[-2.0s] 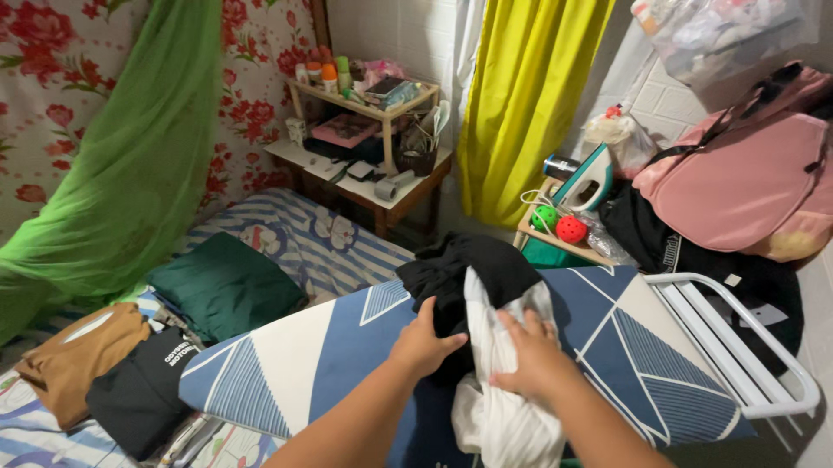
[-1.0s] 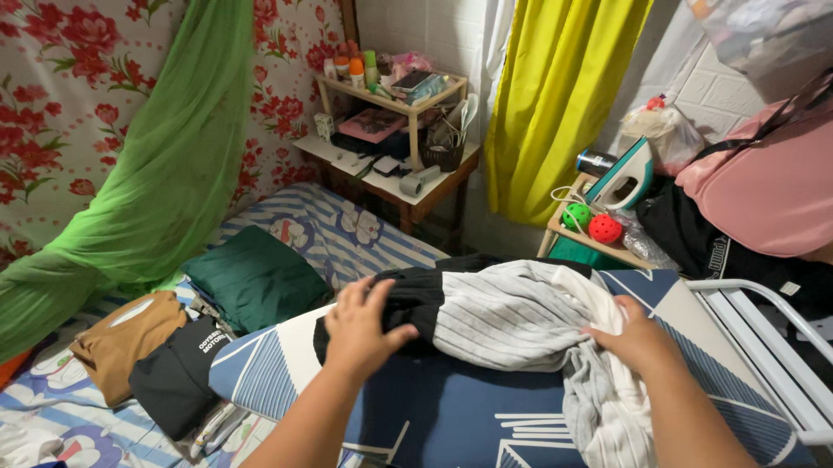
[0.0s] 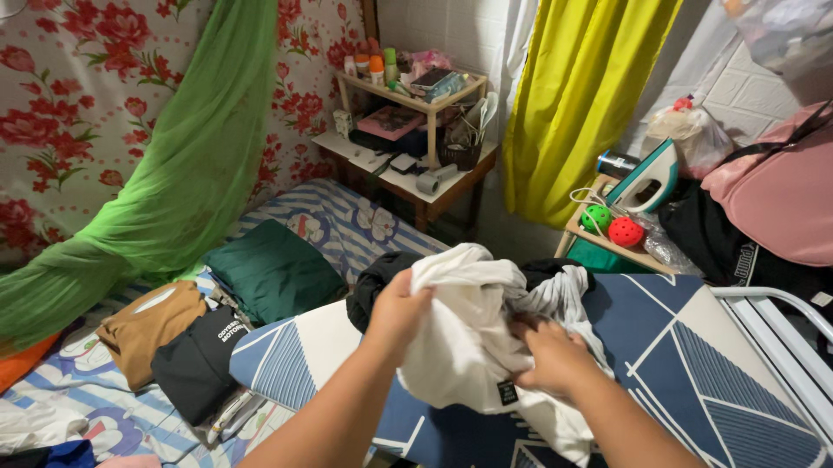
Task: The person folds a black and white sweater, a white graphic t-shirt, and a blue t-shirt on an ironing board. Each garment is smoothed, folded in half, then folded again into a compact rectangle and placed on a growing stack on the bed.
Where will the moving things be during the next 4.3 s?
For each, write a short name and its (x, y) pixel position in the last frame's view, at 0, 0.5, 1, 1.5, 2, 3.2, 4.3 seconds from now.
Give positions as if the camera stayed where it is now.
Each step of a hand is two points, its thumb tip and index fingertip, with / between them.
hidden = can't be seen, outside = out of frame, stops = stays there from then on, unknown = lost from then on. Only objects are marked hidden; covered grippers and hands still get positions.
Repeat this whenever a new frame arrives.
black, grey and white ribbed sweater: (475, 325) (483, 319) (448, 296) (423, 306) (386, 282) (487, 312) (511, 305)
left hand: (434, 287)/(433, 272) (392, 304)/(366, 303) (324, 237)/(343, 228) (313, 261)/(292, 232) (277, 257)/(245, 225) (406, 325)/(415, 297) (407, 342)/(403, 306)
right hand: (523, 379)/(519, 331) (622, 326)/(618, 316) (559, 297)/(543, 293) (577, 242)/(560, 236) (533, 282)/(523, 268) (597, 328)/(600, 309) (550, 354)/(564, 325)

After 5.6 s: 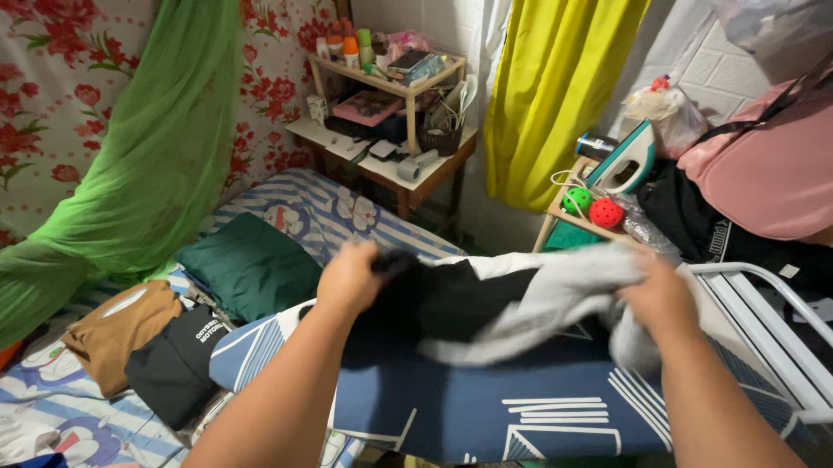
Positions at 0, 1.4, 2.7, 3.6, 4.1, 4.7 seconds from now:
black, grey and white ribbed sweater: (508, 306) (509, 291) (523, 324) (409, 293) (451, 285) (482, 290)
left hand: (384, 281)/(379, 255) (392, 303)/(387, 276) (294, 353)/(308, 345) (384, 341)/(372, 340) (428, 316)/(442, 260) (319, 279)/(332, 281)
right hand: (618, 293)/(636, 259) (618, 323)/(627, 299) (804, 170)/(802, 161) (559, 311)/(571, 287) (504, 288)/(503, 249) (643, 244)/(611, 232)

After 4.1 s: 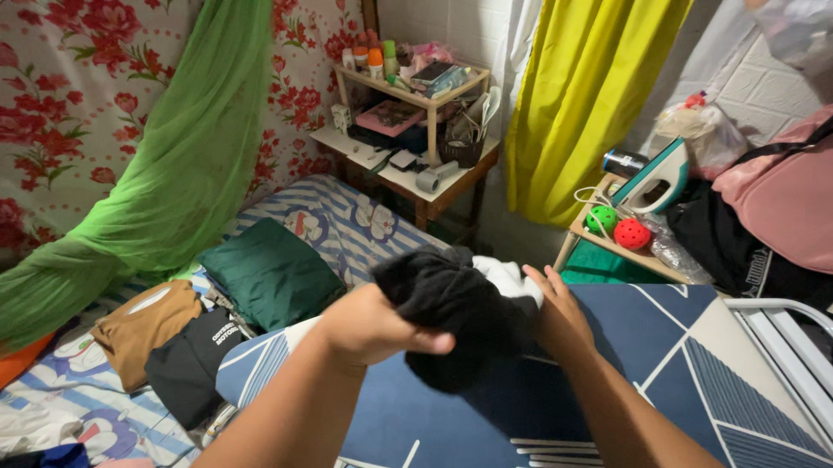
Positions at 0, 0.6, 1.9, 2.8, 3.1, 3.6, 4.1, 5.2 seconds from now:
black, grey and white ribbed sweater: (469, 309) (501, 319) (490, 368) (469, 178) (474, 218) (471, 209) (486, 334) (483, 332)
left hand: (442, 348)/(460, 288) (335, 295)/(348, 296) (343, 342)/(340, 335) (201, 95)/(201, 70) (231, 148)/(223, 131) (209, 130)/(189, 100) (293, 324)/(296, 306) (251, 306)/(267, 297)
right hand: (524, 313)/(525, 272) (680, 283)/(644, 267) (654, 329)/(655, 309) (793, 98)/(811, 56) (798, 142)/(817, 92) (767, 146)/(778, 117) (699, 368)/(683, 367) (708, 361)/(700, 363)

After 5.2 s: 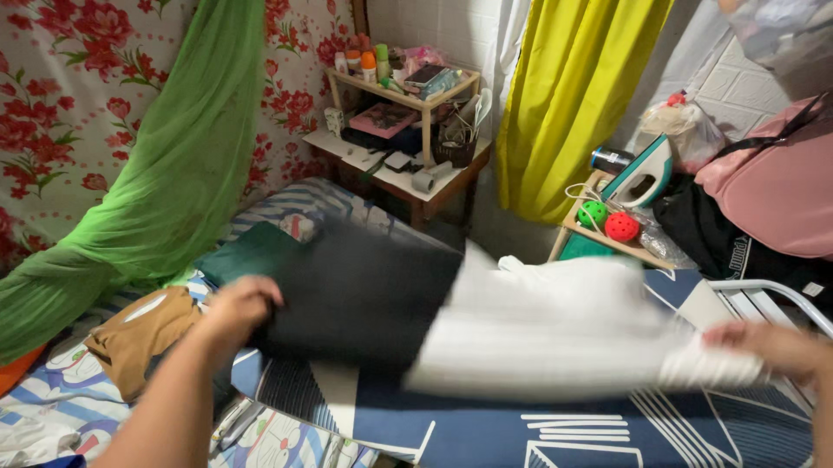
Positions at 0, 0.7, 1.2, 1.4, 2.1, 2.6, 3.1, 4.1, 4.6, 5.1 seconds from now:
black, grey and white ribbed sweater: (488, 325) (488, 347) (488, 345) (494, 346) (489, 349) (493, 343) (483, 348) stops
left hand: (259, 309)/(274, 300) (397, 327)/(406, 320) (376, 330)/(359, 300) (378, 307)/(359, 279) (323, 307)/(310, 302) (348, 283)/(337, 243) (430, 349)/(414, 306) (426, 353)/(410, 311) (419, 360)/(413, 311) (278, 307)/(317, 295)
right hand: (699, 342)/(692, 345) (548, 328)/(542, 313) (615, 344)/(635, 309) (617, 347)/(639, 311) (614, 345)/(636, 310) (613, 346)/(634, 312) (615, 280)/(624, 268) (604, 222)/(598, 206) (510, 399)/(523, 382) (501, 379)/(526, 373)

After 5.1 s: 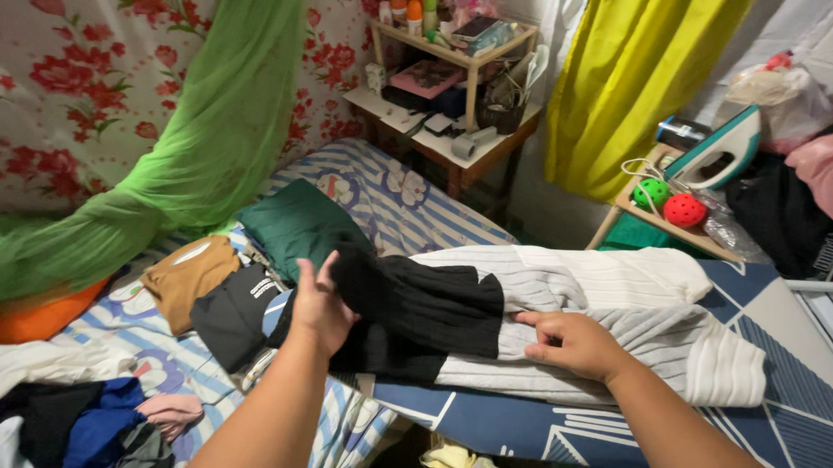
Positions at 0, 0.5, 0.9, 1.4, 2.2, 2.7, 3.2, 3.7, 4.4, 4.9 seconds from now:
black, grey and white ribbed sweater: (508, 325) (508, 329) (509, 326) (507, 323) (512, 326) (533, 333) (532, 328) (534, 333) (515, 326) (506, 329)
left hand: (303, 261)/(343, 252) (403, 334)/(401, 278) (320, 311)/(320, 294) (333, 299)/(309, 266) (508, 307)/(522, 287) (573, 257)/(561, 256) (573, 262)/(592, 244) (598, 298)/(590, 277) (429, 288)/(417, 255) (334, 254)/(314, 268)
right hand: (526, 354)/(553, 351) (524, 353)/(552, 350) (526, 350)/(553, 351) (532, 284)/(541, 273) (649, 349)/(637, 319) (722, 366)/(714, 346) (773, 353)/(769, 334) (719, 350)/(741, 337) (640, 314)/(651, 297) (649, 255)/(670, 247)

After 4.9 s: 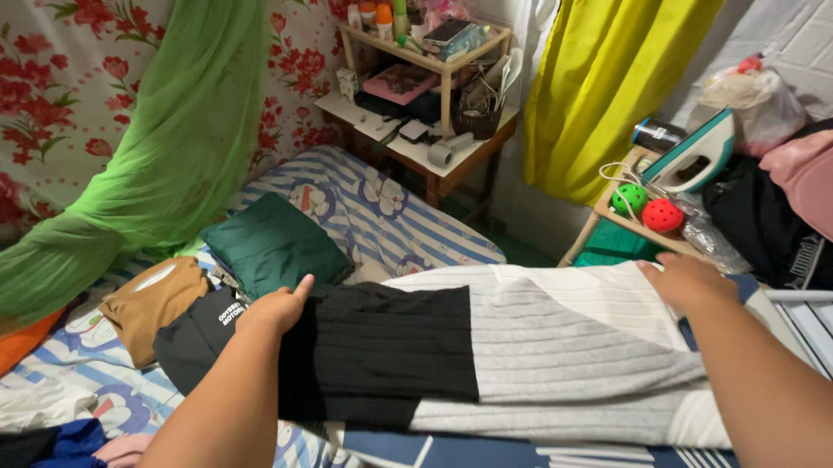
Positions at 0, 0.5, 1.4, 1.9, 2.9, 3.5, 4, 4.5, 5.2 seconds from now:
black, grey and white ribbed sweater: (495, 351) (508, 348) (501, 328) (502, 332) (499, 337) (490, 358) (484, 355) (492, 332) (496, 352)
left hand: (308, 280)/(289, 294) (369, 278)/(357, 276) (329, 262)/(331, 233) (349, 260)/(353, 250) (331, 212)/(341, 203) (289, 333)/(304, 292) (267, 282)/(259, 275) (290, 194)/(281, 193) (280, 300)/(262, 280)
right hand: (639, 264)/(660, 254) (609, 262)/(616, 257) (639, 241)/(624, 237) (633, 237)/(620, 231) (643, 229)/(632, 213) (692, 352)/(678, 351) (662, 346)/(647, 323) (666, 212)/(650, 200) (693, 363)/(678, 351)

